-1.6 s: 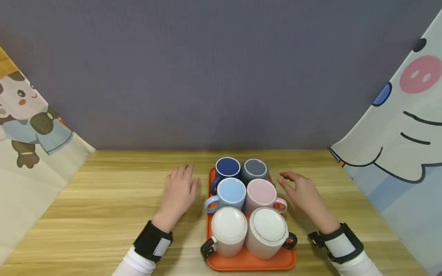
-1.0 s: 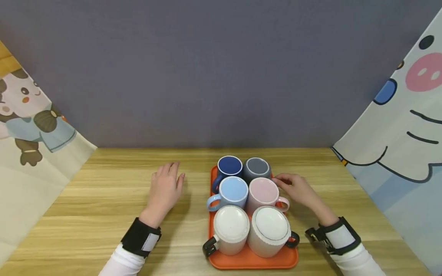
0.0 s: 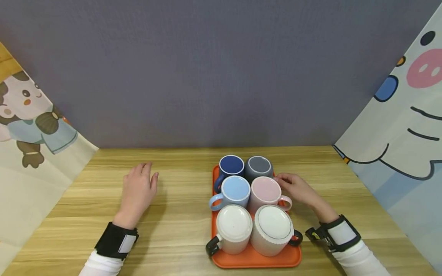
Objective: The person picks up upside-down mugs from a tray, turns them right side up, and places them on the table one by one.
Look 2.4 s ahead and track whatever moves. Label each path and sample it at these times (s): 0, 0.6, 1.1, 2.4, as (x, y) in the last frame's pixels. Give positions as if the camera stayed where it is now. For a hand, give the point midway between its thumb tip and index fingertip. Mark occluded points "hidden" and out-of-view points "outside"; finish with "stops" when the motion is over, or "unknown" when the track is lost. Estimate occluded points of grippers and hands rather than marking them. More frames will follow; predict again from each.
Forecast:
gray mug with white interior: (258, 167) (259, 168) (258, 166) (267, 148)
left hand: (154, 170) (150, 170) (153, 169) (181, 153)
right hand: (277, 183) (276, 183) (275, 178) (286, 157)

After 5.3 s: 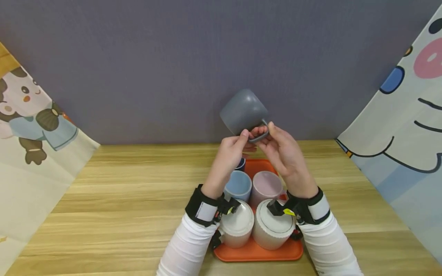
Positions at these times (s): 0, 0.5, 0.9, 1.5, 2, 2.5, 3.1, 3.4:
gray mug with white interior: (244, 113) (243, 112) (242, 109) (240, 107) (239, 108) (237, 111) (223, 108) (209, 113)
left hand: (254, 136) (248, 132) (244, 130) (239, 127) (237, 127) (236, 128) (222, 125) (210, 129)
right hand: (269, 126) (263, 128) (261, 131) (257, 132) (251, 136) (248, 138) (249, 138) (255, 142)

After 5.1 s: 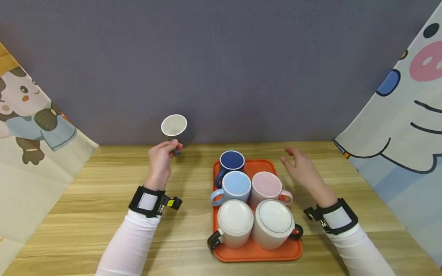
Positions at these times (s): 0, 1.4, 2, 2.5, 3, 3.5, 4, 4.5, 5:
gray mug with white interior: (177, 130) (169, 144) stops
left hand: (177, 141) (170, 149) (171, 151) (172, 152) (166, 143) (189, 148) (207, 157) (220, 169) (224, 176)
right hand: (287, 154) (305, 164) (306, 165) (305, 165) (301, 164) (293, 161) (283, 158) (276, 157) (272, 155)

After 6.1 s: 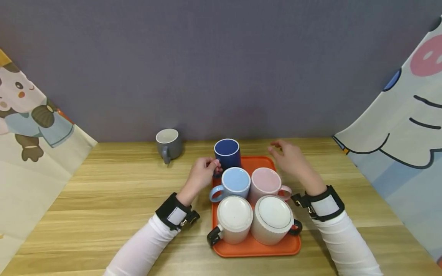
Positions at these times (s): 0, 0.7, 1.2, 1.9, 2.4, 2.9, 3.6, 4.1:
dark blue mug: (228, 154) (226, 134) (230, 119) (238, 110) (248, 106) (251, 105) stops
left hand: (221, 165) (219, 143) (222, 132) (229, 124) (238, 122) (242, 124) (245, 124) (247, 125)
right hand: (272, 146) (269, 139) (262, 138) (253, 139) (250, 135) (255, 131) (258, 126) (262, 125)

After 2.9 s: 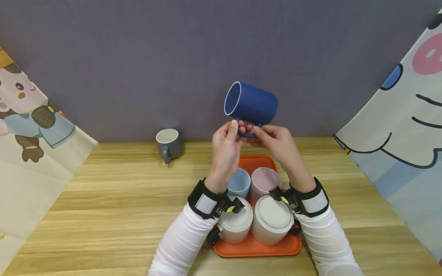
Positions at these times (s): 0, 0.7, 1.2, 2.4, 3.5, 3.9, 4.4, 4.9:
dark blue mug: (251, 104) (251, 103) (251, 103) (247, 106) (244, 108) (244, 110) (240, 113) (233, 118)
left hand: (241, 123) (244, 123) (247, 124) (246, 126) (237, 133) (231, 136) (220, 144) (209, 153)
right hand: (255, 130) (257, 125) (262, 123) (266, 120) (261, 120) (258, 120) (252, 120) (241, 122)

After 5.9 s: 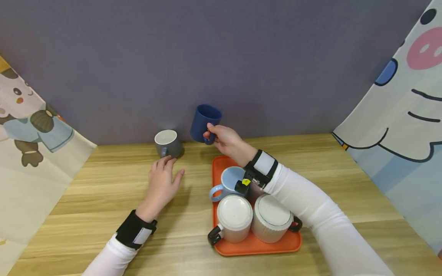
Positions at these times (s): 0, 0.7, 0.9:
left hand: (180, 166) (156, 171) (151, 172)
right hand: (209, 126) (199, 129) (196, 128)

